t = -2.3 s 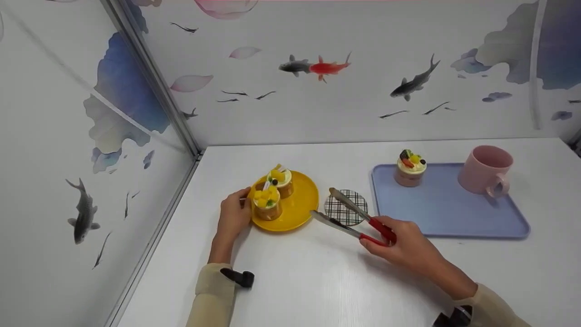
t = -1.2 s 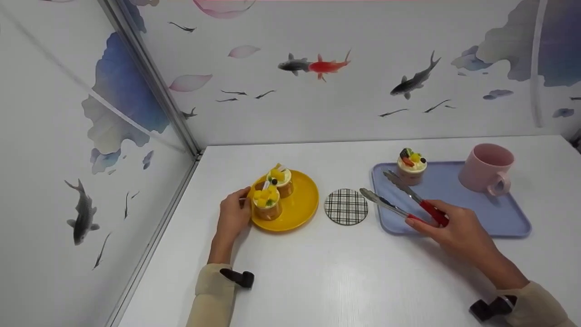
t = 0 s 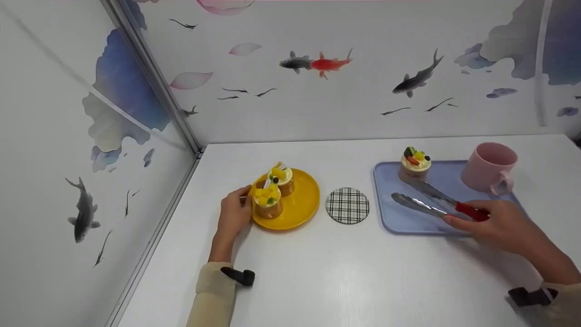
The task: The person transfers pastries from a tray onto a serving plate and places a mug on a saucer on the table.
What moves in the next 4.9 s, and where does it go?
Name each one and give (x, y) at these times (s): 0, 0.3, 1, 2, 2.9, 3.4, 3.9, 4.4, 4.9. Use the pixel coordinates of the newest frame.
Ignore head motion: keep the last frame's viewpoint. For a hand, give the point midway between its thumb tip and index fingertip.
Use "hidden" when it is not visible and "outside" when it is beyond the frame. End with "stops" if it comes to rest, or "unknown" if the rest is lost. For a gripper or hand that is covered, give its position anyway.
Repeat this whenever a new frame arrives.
metal tongs with red handles: (443, 206) (454, 205) (461, 194) (441, 192) (438, 188) (438, 189) (437, 188) (434, 188) (429, 190)
right hand: (455, 217) (468, 215) (468, 206) (447, 202) (441, 201) (441, 202) (440, 199) (437, 200) (433, 201)

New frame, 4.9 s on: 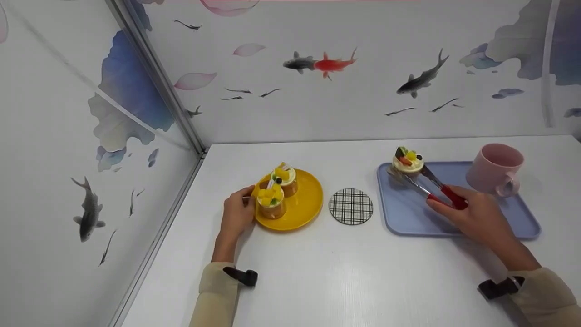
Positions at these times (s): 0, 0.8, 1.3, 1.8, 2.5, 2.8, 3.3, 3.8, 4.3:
metal tongs with red handles: (433, 191) (427, 193) (420, 194) (408, 195) (392, 199) (382, 201) (373, 204) (360, 206) (351, 207)
cream pastry with strawberry and mixed fruit: (408, 165) (400, 167) (392, 169) (379, 171) (362, 177) (352, 178) (343, 182) (328, 185) (321, 187)
right hand: (437, 202) (432, 200) (426, 201) (413, 201) (395, 205) (385, 206) (376, 210) (363, 210) (355, 212)

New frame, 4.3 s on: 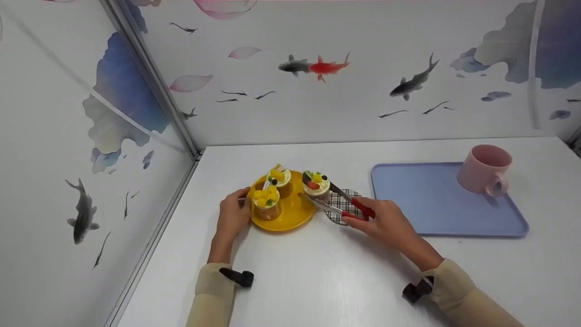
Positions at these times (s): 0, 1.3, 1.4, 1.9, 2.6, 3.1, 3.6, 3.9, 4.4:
metal tongs with red handles: (346, 207) (328, 208) (327, 208) (329, 209) (340, 215) (353, 220) (368, 220) (380, 219) (396, 219)
cream pastry with strawberry and mixed fruit: (316, 188) (298, 192) stops
right hand: (350, 212) (332, 213) (331, 214) (334, 219) (343, 223) (356, 227) (372, 227) (384, 226) (400, 226)

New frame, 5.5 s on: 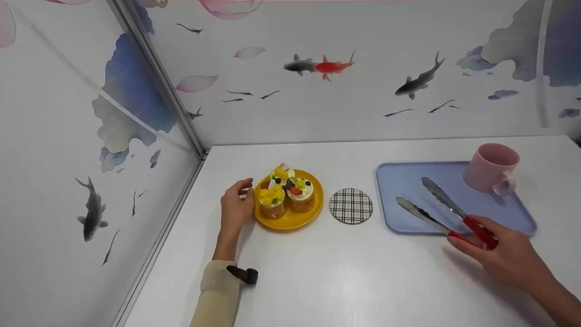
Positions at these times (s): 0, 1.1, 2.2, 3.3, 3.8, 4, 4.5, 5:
metal tongs with red handles: (455, 224) (496, 227) (523, 247) (520, 259) (525, 261) stops
left hand: (258, 185) (331, 189) (351, 204) (348, 206) (346, 211) (346, 214) stops
right hand: (458, 231) (503, 235) (527, 258) (528, 260) (528, 212) (524, 196) (515, 184) (507, 187)

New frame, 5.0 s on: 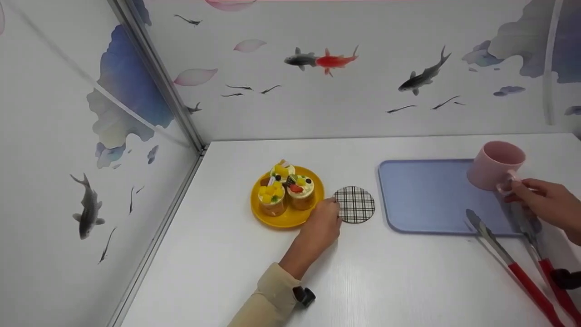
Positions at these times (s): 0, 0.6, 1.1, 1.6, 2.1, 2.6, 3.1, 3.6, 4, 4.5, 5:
pink mug: (497, 165) (496, 166) (497, 165) (500, 162) (510, 155) (505, 152) (481, 155) (454, 157) (426, 164) (398, 172) (378, 177)
right hand: (512, 186) (506, 186) (506, 185) (508, 181) (520, 178) (516, 177) (494, 181) (468, 181) (442, 188) (415, 198) (397, 201)

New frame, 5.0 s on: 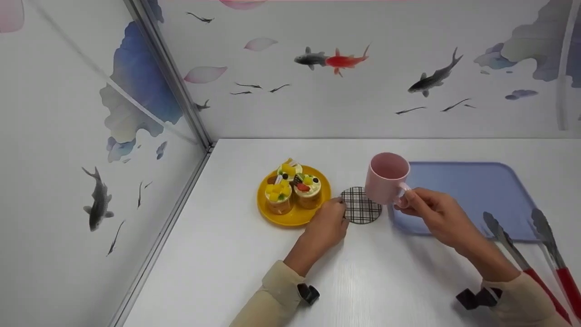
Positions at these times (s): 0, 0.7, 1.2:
pink mug: (387, 178) (368, 185) (364, 189)
right hand: (405, 203) (384, 205) (379, 210)

